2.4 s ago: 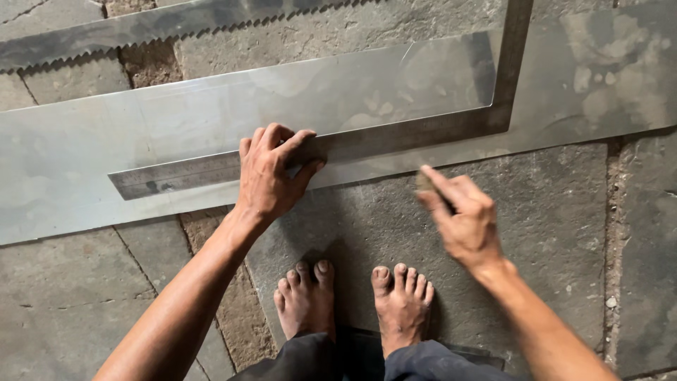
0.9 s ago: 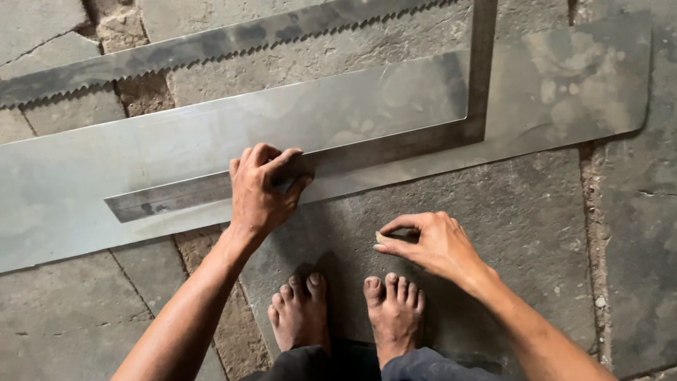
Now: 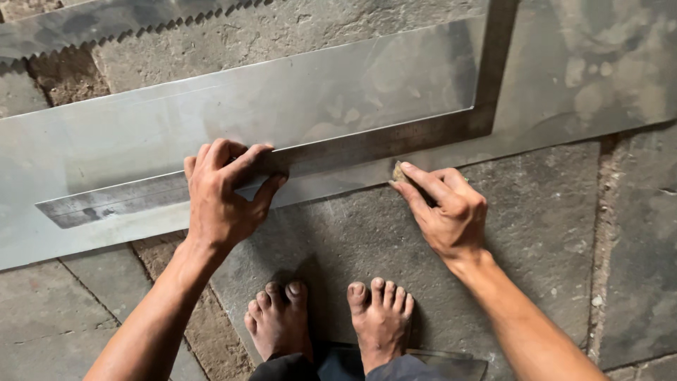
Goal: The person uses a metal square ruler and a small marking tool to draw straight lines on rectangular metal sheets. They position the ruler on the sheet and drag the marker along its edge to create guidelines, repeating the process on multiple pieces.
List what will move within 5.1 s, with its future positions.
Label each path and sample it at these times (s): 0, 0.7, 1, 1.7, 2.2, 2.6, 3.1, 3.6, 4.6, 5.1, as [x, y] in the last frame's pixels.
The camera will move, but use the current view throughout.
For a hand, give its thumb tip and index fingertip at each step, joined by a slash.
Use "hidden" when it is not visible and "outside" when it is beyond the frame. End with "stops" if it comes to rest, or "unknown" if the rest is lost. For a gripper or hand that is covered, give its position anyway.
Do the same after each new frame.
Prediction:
L-shaped metal square ruler: [349, 149] [357, 151] [347, 68] [351, 46] [350, 41] [348, 44] [349, 46] [348, 47] [354, 49] [355, 45]
small flat marking tool: [401, 173] [392, 290] [377, 274] [352, 242] [352, 209] [362, 82] [363, 85] [359, 82] [358, 183] [381, 81]
left hand: [281, 179]/[268, 147] [285, 182]/[272, 151] [275, 112]/[250, 78] [280, 85]/[260, 48] [275, 83]/[252, 46] [273, 86]/[253, 48] [272, 88]/[252, 50] [271, 88]/[252, 50] [280, 85]/[260, 48] [283, 85]/[262, 49]
right hand: [401, 186]/[409, 165] [395, 294]/[399, 271] [376, 277]/[381, 260] [351, 248]/[354, 231] [353, 217]/[353, 199] [363, 99]/[370, 77] [363, 101]/[370, 76] [359, 90]/[366, 75] [359, 186]/[362, 177] [382, 96]/[391, 72]

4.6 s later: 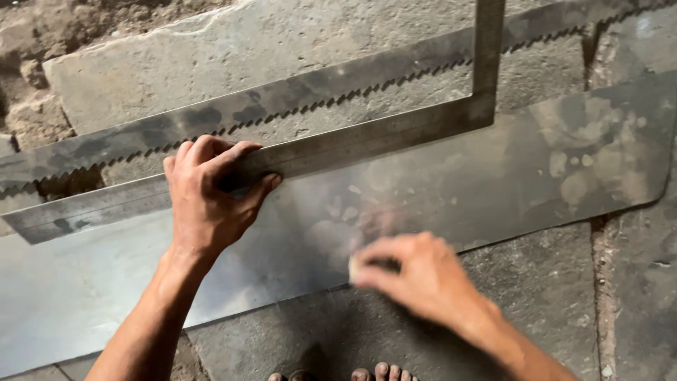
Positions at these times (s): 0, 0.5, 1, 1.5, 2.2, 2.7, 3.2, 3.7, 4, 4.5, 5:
L-shaped metal square ruler: [347, 146] [348, 145] [347, 140] [294, 292] [288, 308] [288, 318] [286, 317] [289, 316] [228, 338] [234, 336] [288, 310]
small flat marking tool: [355, 269] [374, 171] [387, 214] [399, 256] [360, 300] [363, 309] [362, 307] [425, 267] [404, 185] [407, 223] [410, 256]
left hand: [276, 180]/[257, 149] [279, 181]/[259, 151] [277, 169]/[258, 141] [252, 316]/[234, 283] [212, 342]/[178, 321] [215, 353]/[179, 335] [216, 352]/[180, 331] [267, 321]/[240, 284] [370, 249]/[352, 171] [359, 236]/[351, 182] [281, 297]/[255, 265]
right hand: [357, 275]/[359, 260] [375, 184]/[383, 164] [388, 265]/[391, 244] [385, 289]/[403, 233] [357, 309]/[359, 274] [360, 314]/[362, 279] [361, 314]/[361, 280] [408, 282]/[419, 249] [407, 203]/[408, 169] [409, 249]/[396, 204] [408, 267]/[400, 251]

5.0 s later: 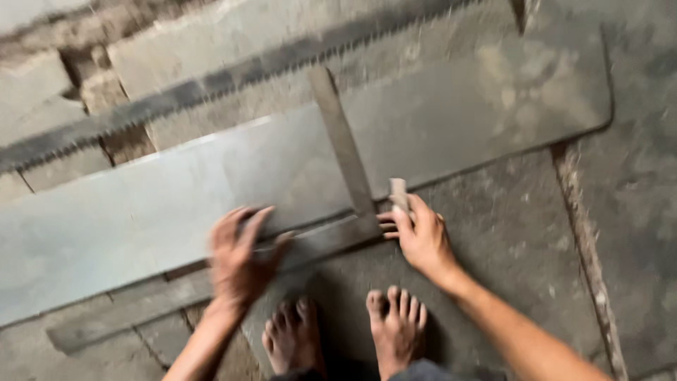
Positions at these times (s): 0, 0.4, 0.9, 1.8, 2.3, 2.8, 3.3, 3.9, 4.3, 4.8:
L-shaped metal square ruler: [296, 249] [267, 266] [275, 272] [281, 271] [280, 260] [275, 255] [240, 267] [232, 271] [277, 255] [329, 274]
small flat marking tool: [399, 197] [328, 252] [339, 256] [342, 255] [340, 247] [337, 246] [379, 168] [347, 215] [324, 248] [371, 256]
long rectangular metal sheet: [280, 171] [280, 171] [280, 171] [280, 171] [280, 171] [280, 171] [280, 171] [280, 171] [280, 171] [243, 182]
left hand: [289, 237]/[266, 206] [217, 296]/[187, 269] [223, 301]/[200, 274] [227, 299]/[204, 274] [226, 290]/[202, 262] [225, 287]/[195, 257] [350, 215]/[333, 140] [346, 208]/[334, 141] [291, 172]/[272, 140] [258, 165]/[209, 129]
right hand: [397, 205]/[391, 195] [329, 263]/[326, 230] [348, 262]/[342, 232] [348, 262]/[344, 231] [341, 256]/[343, 225] [343, 256]/[341, 225] [382, 186]/[386, 152] [371, 185]/[355, 140] [362, 255]/[334, 230] [397, 283]/[383, 246]

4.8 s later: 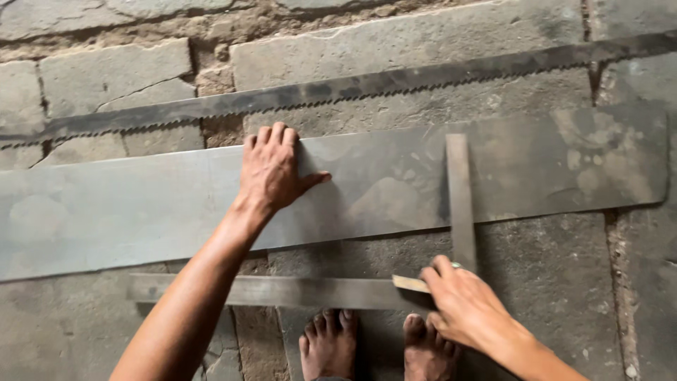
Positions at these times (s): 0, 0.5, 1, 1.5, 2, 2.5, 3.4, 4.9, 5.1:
L-shaped metal square ruler: [365, 294] [390, 296] [393, 300] [388, 298] [358, 213] [349, 198] [352, 201] [367, 198] [369, 199]
small flat marking tool: [413, 285] [440, 290] [435, 297] [432, 294] [388, 242] [407, 270] [396, 281] [382, 306] [375, 300]
long rectangular metal sheet: [317, 190] [306, 187] [300, 196] [263, 183] stops
left hand: [326, 177]/[291, 136] [321, 159]/[278, 125] [278, 156]/[235, 163] [165, 192]/[157, 188] [269, 245]/[252, 227] [261, 230]/[253, 204] [264, 230]/[259, 204] [278, 227]/[271, 201] [277, 228]/[271, 202]
right hand: [435, 317]/[427, 277] [440, 318]/[445, 278] [448, 323]/[444, 284] [446, 320]/[441, 281] [402, 258]/[401, 233] [428, 287]/[405, 257] [392, 292]/[392, 262] [382, 313]/[388, 301] [376, 304]/[381, 292]

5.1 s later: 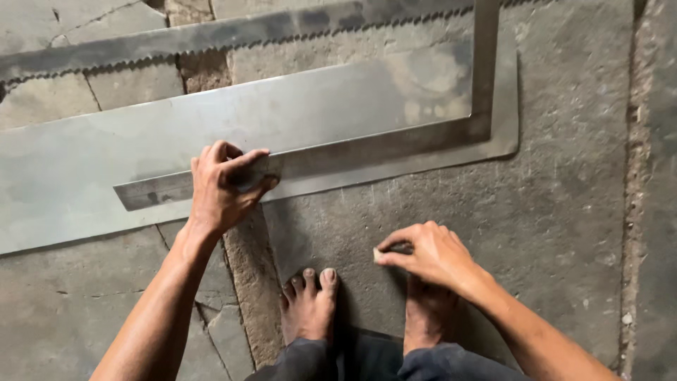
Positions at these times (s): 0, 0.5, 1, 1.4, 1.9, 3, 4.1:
L-shaped metal square ruler: [372, 149] [373, 150] [373, 152] [374, 149] [376, 149] [263, 231] [266, 227]
small flat marking tool: [379, 254] [407, 183] [412, 169] [391, 172] [364, 176] hidden hidden
left hand: [274, 182]/[265, 153] [274, 184]/[267, 154] [275, 184]/[266, 154] [276, 181]/[267, 153] [279, 182]/[269, 152] [195, 266]/[163, 226] [224, 252]/[187, 215]
right hand: [380, 259]/[385, 247] [407, 191]/[414, 175] [412, 180]/[420, 162] [420, 246]/[424, 239] [365, 185]/[369, 167] [332, 237]/[330, 206] [348, 216]/[357, 182]

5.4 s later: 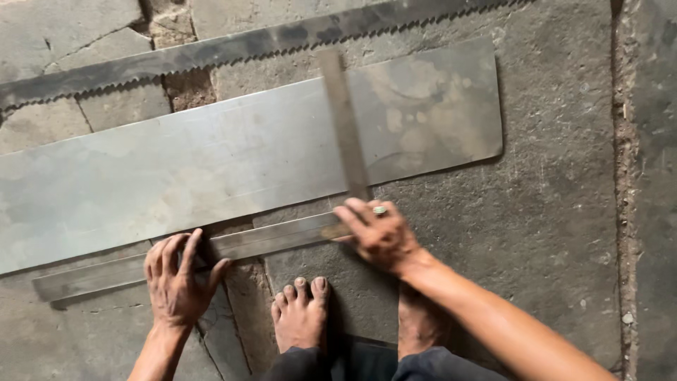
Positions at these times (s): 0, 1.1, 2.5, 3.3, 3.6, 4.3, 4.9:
L-shaped metal square ruler: [273, 238] [301, 255] [283, 233] [283, 233] [282, 229] [375, 150] [372, 157]
small flat marking tool: [336, 231] [367, 244] [430, 180] [429, 175] [497, 123] [528, 179] [479, 196]
left hand: [225, 259]/[195, 230] [230, 284]/[198, 257] [370, 209]/[362, 148] [224, 258]/[225, 212] [209, 264]/[219, 223] [340, 171]/[325, 142] [337, 178]/[330, 150]
right hand: [345, 235]/[339, 206] [376, 248]/[368, 216] [429, 198]/[436, 167] [438, 183]/[427, 175] [495, 137]/[495, 124] [518, 174]/[527, 148] [463, 193]/[470, 170]

